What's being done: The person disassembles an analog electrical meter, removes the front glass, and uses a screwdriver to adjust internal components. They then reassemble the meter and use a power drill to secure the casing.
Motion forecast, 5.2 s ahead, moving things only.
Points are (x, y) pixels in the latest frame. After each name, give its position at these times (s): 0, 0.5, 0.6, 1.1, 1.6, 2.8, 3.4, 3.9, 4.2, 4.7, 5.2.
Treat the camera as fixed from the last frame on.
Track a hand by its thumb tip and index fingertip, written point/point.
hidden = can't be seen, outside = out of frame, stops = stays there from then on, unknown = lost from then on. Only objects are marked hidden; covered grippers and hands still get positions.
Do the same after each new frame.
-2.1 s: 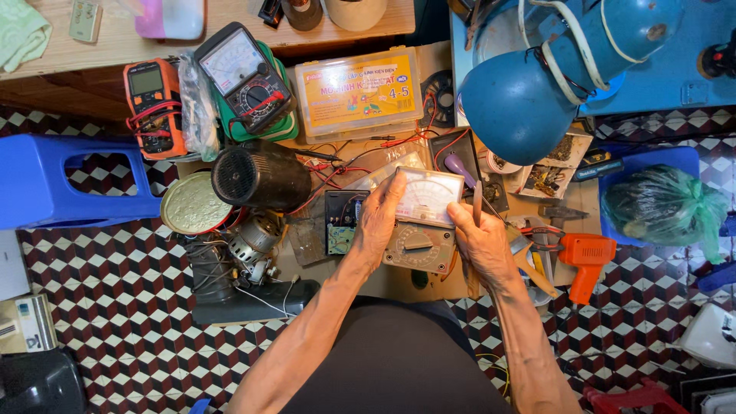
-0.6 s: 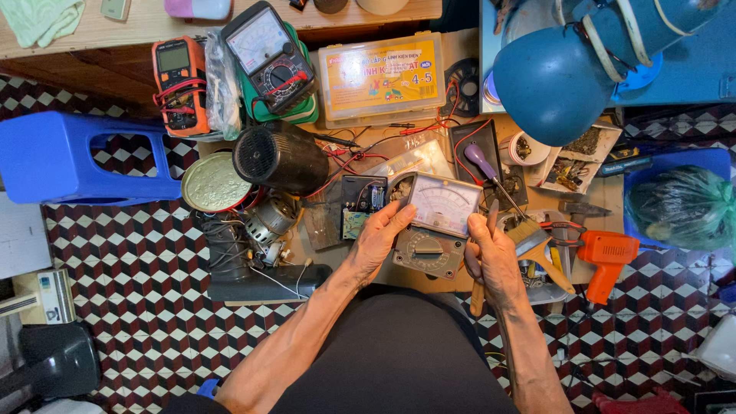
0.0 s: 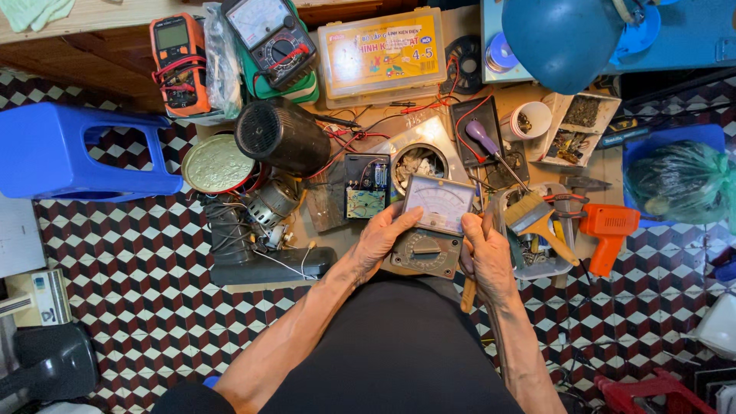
grey analog multimeter: (431, 227) (356, 232) (341, 231) (361, 236) (392, 217) (381, 194) (397, 208) (413, 212) (419, 207) (430, 200) (433, 185)
knife with orange handle: (477, 259) (501, 260) (506, 230) (482, 156) stops
left hand: (417, 210)/(426, 206) (347, 228)/(353, 216) (331, 228)/(337, 216) (341, 230)/(350, 217) (369, 207)/(381, 201) (387, 213)/(427, 217) (401, 217)/(413, 229) (418, 232)/(423, 235) (428, 222)/(455, 228) (450, 227)/(472, 220) (444, 191)/(482, 202)
right hand: (469, 217)/(455, 232) (481, 225)/(479, 228) (487, 200)/(493, 202) (446, 254)/(453, 248) (446, 246)/(449, 242) (445, 186)/(444, 178) (429, 205)/(432, 198) (436, 222)/(442, 203) (408, 256)/(417, 240) (418, 241)/(430, 235) (490, 190)/(507, 179)

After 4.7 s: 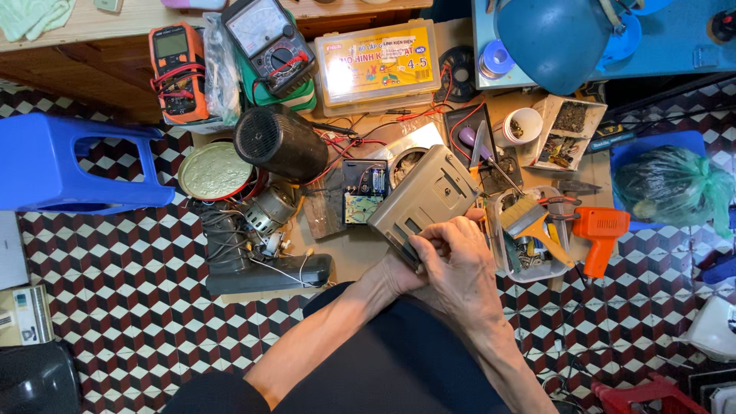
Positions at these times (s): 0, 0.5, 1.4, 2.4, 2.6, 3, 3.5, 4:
grey analog multimeter: (424, 204) (428, 186) (423, 188) (425, 244) (434, 242) (434, 218) (522, 187) (563, 146)
yellow and black cordless drill: (607, 128) (607, 128) (607, 128) (607, 128) (607, 128) (607, 128) (607, 128) (670, 104)
left hand: (445, 229)/(467, 223) (439, 192)/(477, 202) (437, 204)/(461, 214) (434, 217)/(435, 216) (440, 217)/(443, 220) (424, 196)/(429, 196) (525, 183)/(503, 177) (570, 141)/(545, 137)
right hand: (415, 241)/(426, 235) (486, 187)/(502, 176) (460, 183)/(459, 161) (457, 228)/(465, 201) (481, 230)/(483, 207) (648, 197)/(632, 197) (591, 77)/(589, 78) (669, 74)/(666, 74)

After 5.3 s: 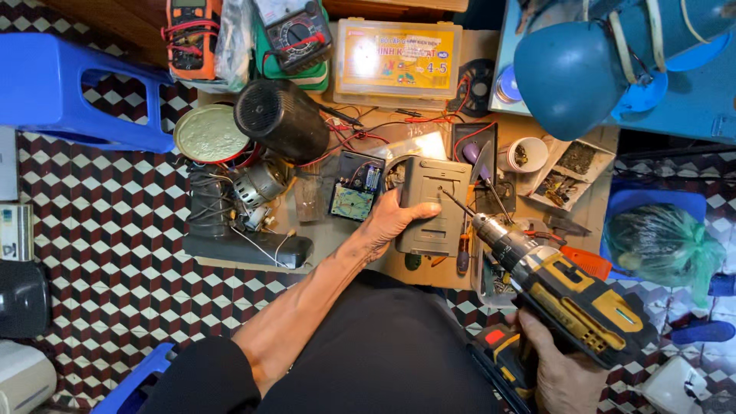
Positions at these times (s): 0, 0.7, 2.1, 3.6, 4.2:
grey analog multimeter: (434, 207) (426, 206) (418, 227) (327, 274) (404, 223)
yellow and black cordless drill: (554, 308) (548, 306) (538, 311) (555, 202) (536, 185)
left hand: (435, 208)/(438, 196) (430, 214)/(421, 192) (421, 235)/(413, 210) (311, 271)/(329, 266) (403, 260)/(384, 190)
right hand: (528, 312)/(543, 291) (521, 327)/(537, 299) (514, 344)/(500, 313) (556, 164)/(550, 161) (421, 252)/(427, 211)

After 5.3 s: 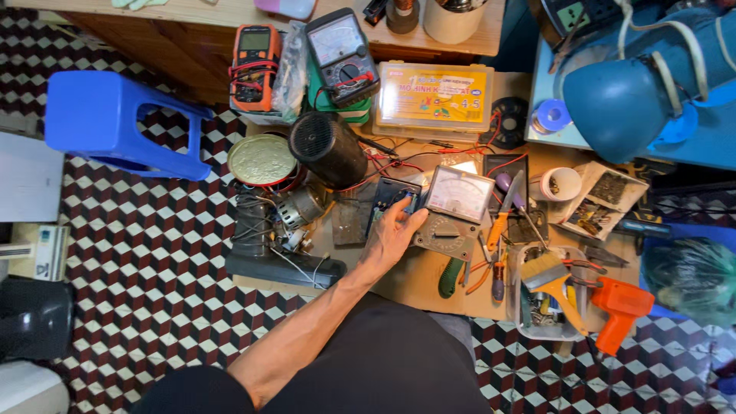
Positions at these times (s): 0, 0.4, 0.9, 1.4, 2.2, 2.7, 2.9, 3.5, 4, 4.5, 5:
grey analog multimeter: (453, 213) (438, 213) (438, 213) (438, 213) (431, 229) (430, 225) stops
left hand: (421, 213)/(410, 200) (391, 199)/(388, 190) (380, 200)/(385, 194) (403, 237)/(393, 199) (423, 257)/(423, 247) (420, 254)/(429, 245) (417, 251)/(430, 246) (418, 254)/(426, 246) (420, 254)/(424, 246) (422, 252)/(416, 246) (426, 248)/(418, 243)

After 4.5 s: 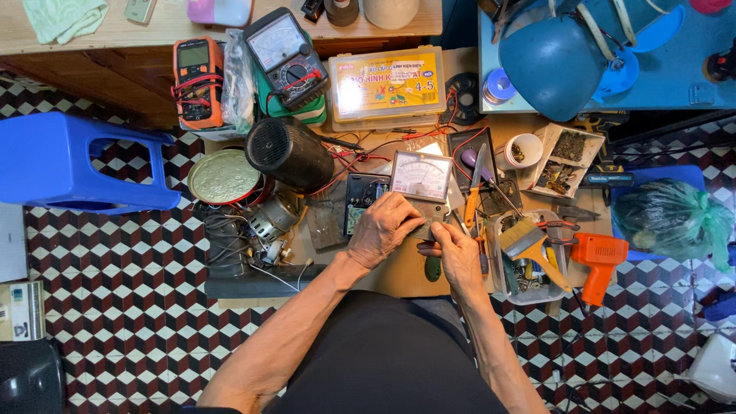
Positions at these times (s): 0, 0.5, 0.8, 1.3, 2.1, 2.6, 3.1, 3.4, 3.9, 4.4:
grey analog multimeter: (417, 198) (421, 195) (422, 193) (424, 190) (424, 193) (424, 191) (404, 184) (400, 187) (403, 195) (405, 195)
left hand: (421, 222)/(414, 218) (424, 217)/(416, 214) (416, 208)/(410, 197) (411, 195)/(403, 184) (417, 204)/(407, 180) (415, 202)/(409, 189) (400, 192)/(391, 182) (394, 191)/(387, 172) (381, 210)/(374, 191) (407, 221)/(401, 214)
right hand: (437, 225)/(427, 227) (441, 222)/(430, 224) (442, 218)/(432, 221) (452, 214)/(455, 206) (424, 219)/(434, 213) (461, 212)/(467, 205) (431, 206)/(429, 200) (419, 210)/(419, 198) (421, 223)/(425, 210) (421, 221)/(429, 201)

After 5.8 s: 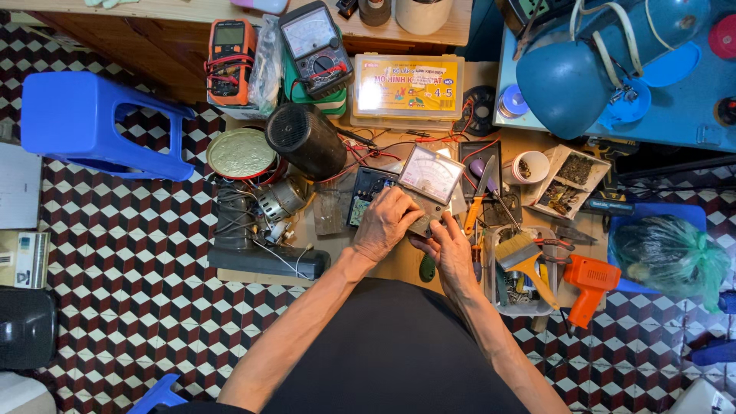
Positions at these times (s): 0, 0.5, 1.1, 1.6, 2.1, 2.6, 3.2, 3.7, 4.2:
left hand: (420, 213)/(412, 210) (419, 213)/(411, 211) (416, 213)/(414, 208) (417, 213)/(416, 207) (414, 219)/(419, 212) (414, 222)/(419, 212) (344, 214)/(349, 211) (313, 263)/(317, 256) (348, 220)/(354, 213)
right hand: (436, 221)/(442, 211) (435, 222)/(432, 212) (435, 221)/(428, 213) (434, 223)/(446, 205) (433, 228)/(448, 206) (432, 229)/(447, 209) (506, 267)/(501, 266) (451, 203)/(473, 208) (491, 222)/(502, 223)

